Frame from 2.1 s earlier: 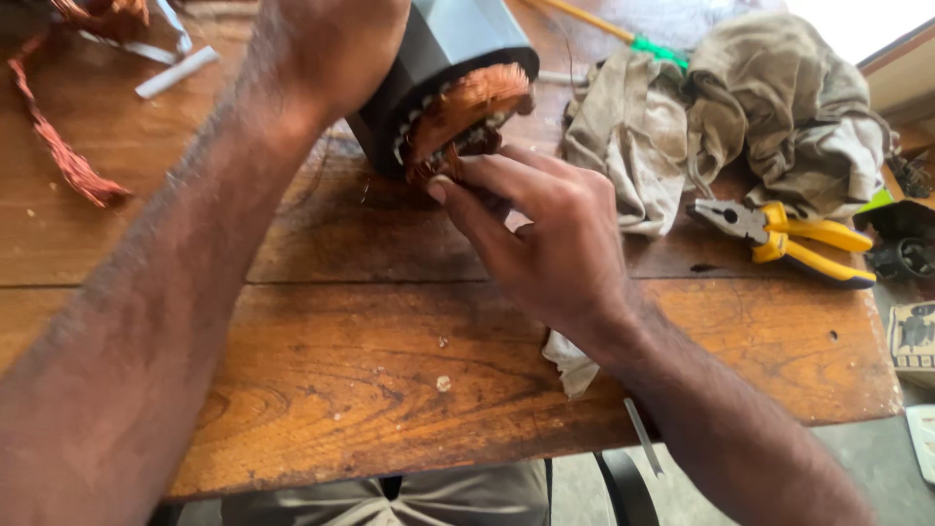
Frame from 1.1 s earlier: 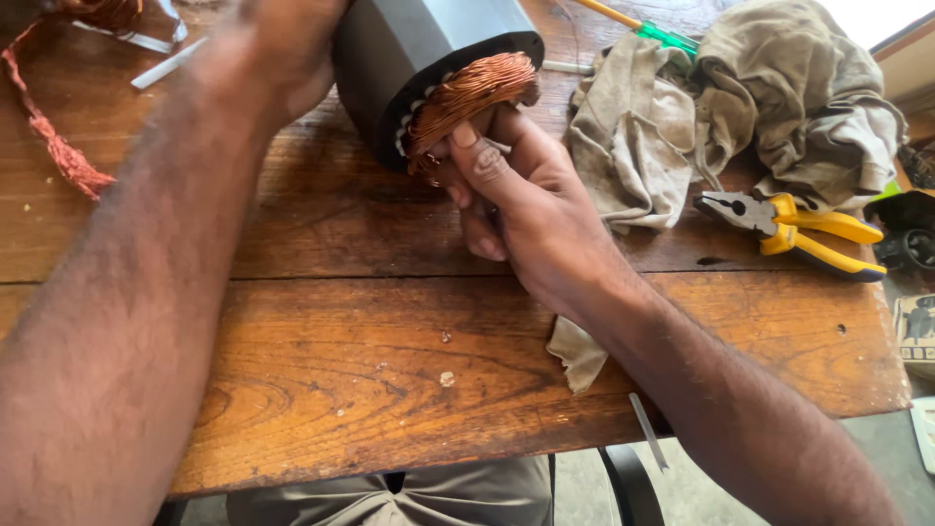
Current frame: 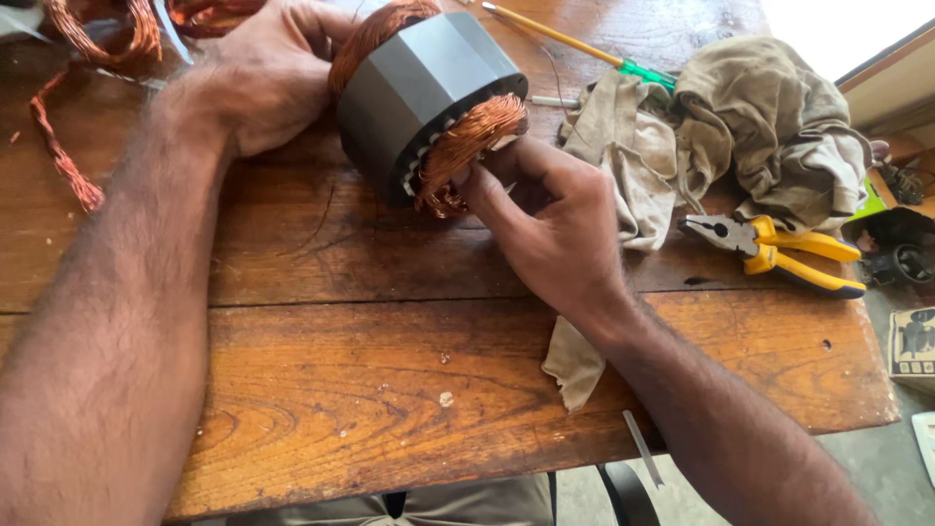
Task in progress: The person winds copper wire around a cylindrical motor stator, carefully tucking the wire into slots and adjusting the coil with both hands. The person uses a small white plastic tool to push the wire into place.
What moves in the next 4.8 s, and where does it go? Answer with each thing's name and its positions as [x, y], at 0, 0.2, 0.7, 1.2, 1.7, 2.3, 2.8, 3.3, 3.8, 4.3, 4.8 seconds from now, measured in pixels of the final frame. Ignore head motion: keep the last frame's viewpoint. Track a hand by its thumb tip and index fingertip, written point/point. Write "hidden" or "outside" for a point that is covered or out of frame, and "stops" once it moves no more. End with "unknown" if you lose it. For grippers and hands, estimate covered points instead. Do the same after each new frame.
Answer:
gray motor stator with copper windings: [430, 102] [428, 103] [429, 108] [428, 111] [431, 97] [436, 86] [429, 89] [432, 98] [464, 104] [436, 109] [433, 102]
left hand: [396, 80]/[414, 72] [408, 76]/[410, 77] [398, 97]/[370, 94] [377, 100]/[355, 94] [411, 25]/[410, 94] [393, 59]/[411, 79] [394, 71]/[417, 59] outside/[391, 24] outside/[392, 50] outside/[384, 5] outside/[388, 6]
right hand: [472, 173]/[474, 178] [474, 162]/[477, 192] [459, 158]/[464, 154] [460, 151]/[487, 165] [470, 151]/[453, 146] [475, 130]/[450, 158] [489, 144]/[465, 140] [501, 156]/[478, 170] [487, 217]/[479, 207] [555, 198]/[544, 189] [521, 205]/[501, 165]

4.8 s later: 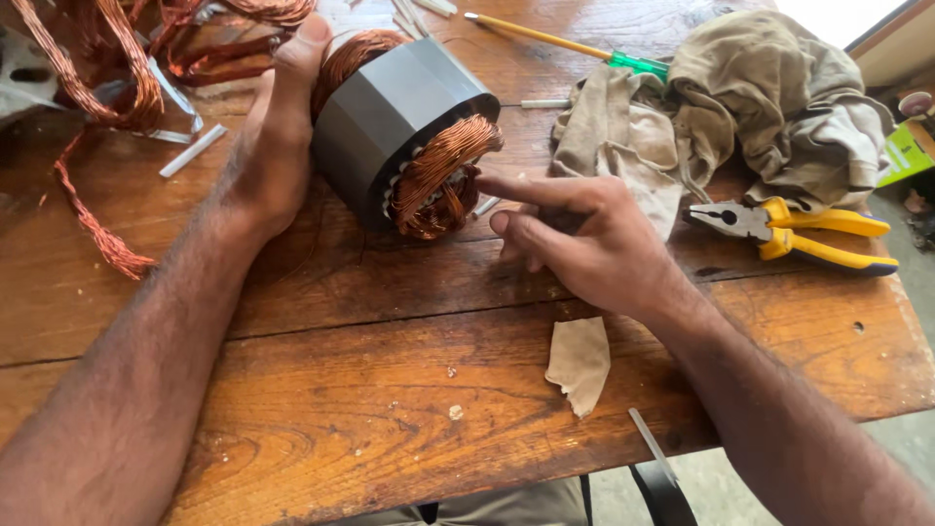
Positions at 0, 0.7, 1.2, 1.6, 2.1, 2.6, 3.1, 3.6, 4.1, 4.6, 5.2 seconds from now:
left hand: [306, 26]/[358, 42] [295, 45]/[368, 105] [242, 23]/[344, 44] [224, 21]/[327, 38] [215, 20]/[317, 39] [223, 28]/[316, 44] [216, 41]/[304, 51] [204, 36]/[292, 46] [208, 41]/[291, 50] [224, 42]/[299, 52] [221, 37]/[294, 45]
right hand: [503, 220]/[481, 183] [497, 223]/[475, 176] [492, 232]/[473, 193] [493, 228]/[480, 181] [489, 232]/[478, 179] [487, 230]/[471, 178] [504, 218]/[491, 179] [500, 218]/[488, 172] [489, 226]/[477, 177] [475, 250]/[461, 160] [491, 219]/[456, 176]

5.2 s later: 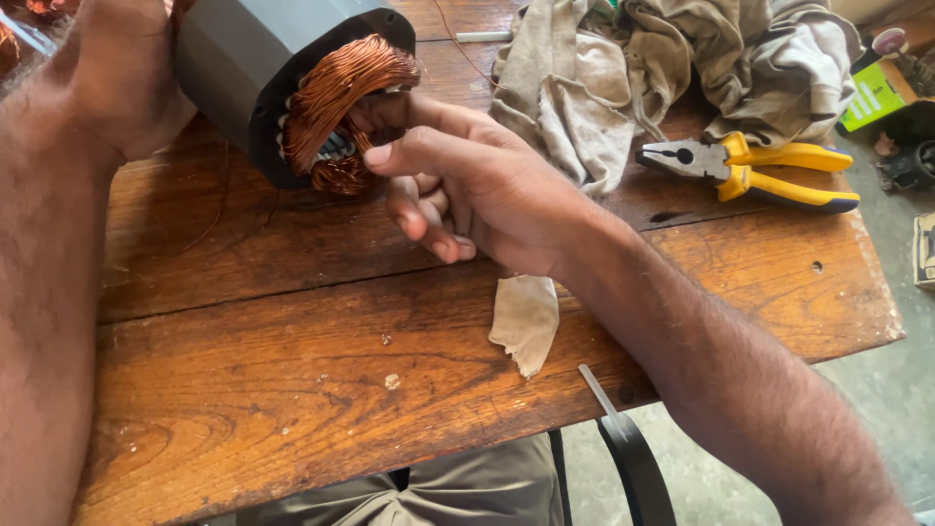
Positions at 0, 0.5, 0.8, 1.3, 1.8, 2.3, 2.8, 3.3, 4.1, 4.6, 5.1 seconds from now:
gray motor stator with copper windings: [295, 73] [295, 80] [293, 74] [290, 75] [277, 56] [261, 41] [253, 38] [261, 53] [279, 63] stops
left hand: outside outside outside outside outside outside outside [149, 5]/[210, 3] [244, 14]/[251, 48] outside/[221, 16] [242, 23]/[217, 27]
right hand: [385, 157]/[355, 111] [379, 186]/[361, 126] [376, 148]/[358, 152] [367, 118]/[377, 151] [376, 122]/[362, 141] [357, 86]/[343, 124] [320, 101]/[339, 166] [307, 156]/[299, 110] [343, 130]/[371, 143] [354, 139]/[375, 145] [346, 153]/[367, 146]

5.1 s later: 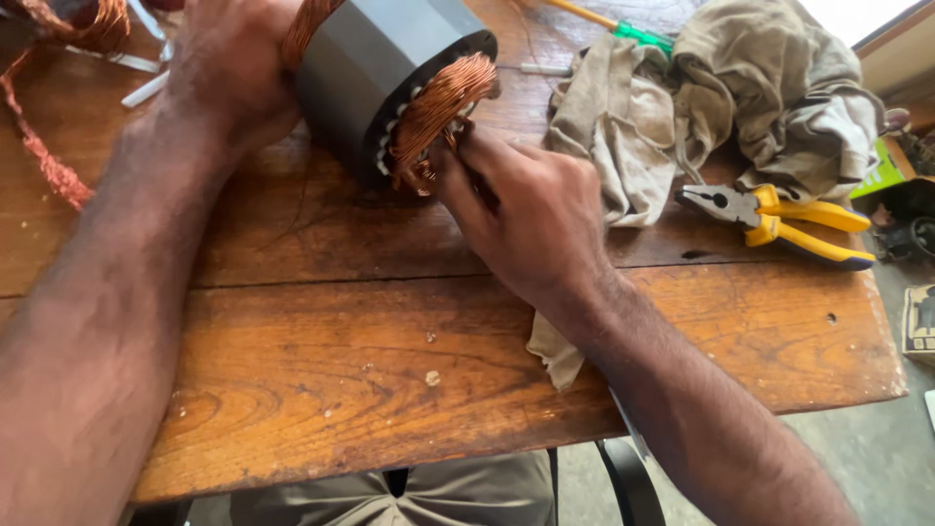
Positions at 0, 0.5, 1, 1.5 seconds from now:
left hand: [361, 33]/[337, 34] [327, 20]/[299, 28] [341, 7]/[314, 16] [325, 13]/[298, 22]
right hand: [444, 159]/[457, 155] [466, 147]/[424, 166] [465, 134]/[429, 161] [429, 172]/[430, 176]

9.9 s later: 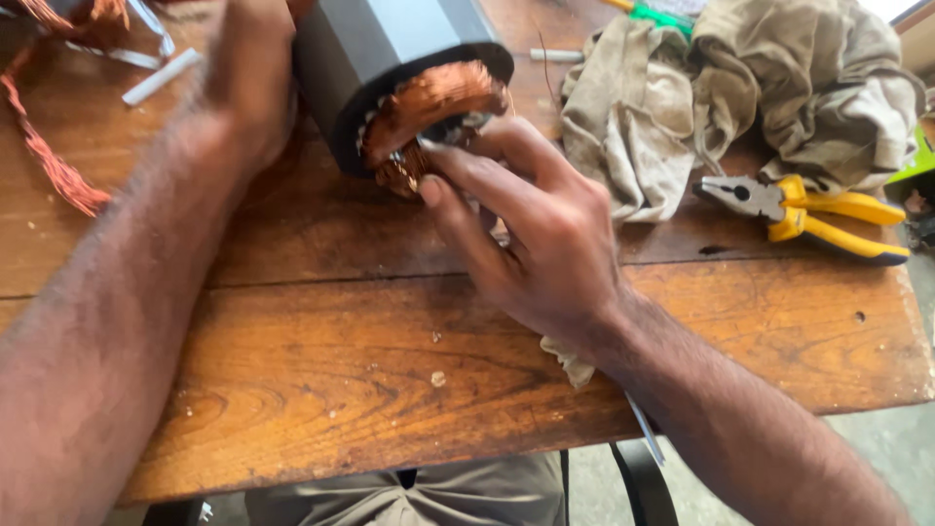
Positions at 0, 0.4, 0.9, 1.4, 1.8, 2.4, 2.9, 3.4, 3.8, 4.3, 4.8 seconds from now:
right hand: [432, 190]/[437, 154] [422, 186]/[435, 146] [462, 163]/[449, 145] [498, 171]/[464, 161] [506, 149]/[478, 137] [487, 168]/[466, 115] [492, 164]/[474, 130] [495, 165]/[488, 127] [501, 170]/[496, 131] [518, 171]/[514, 132] [525, 158]/[526, 129]

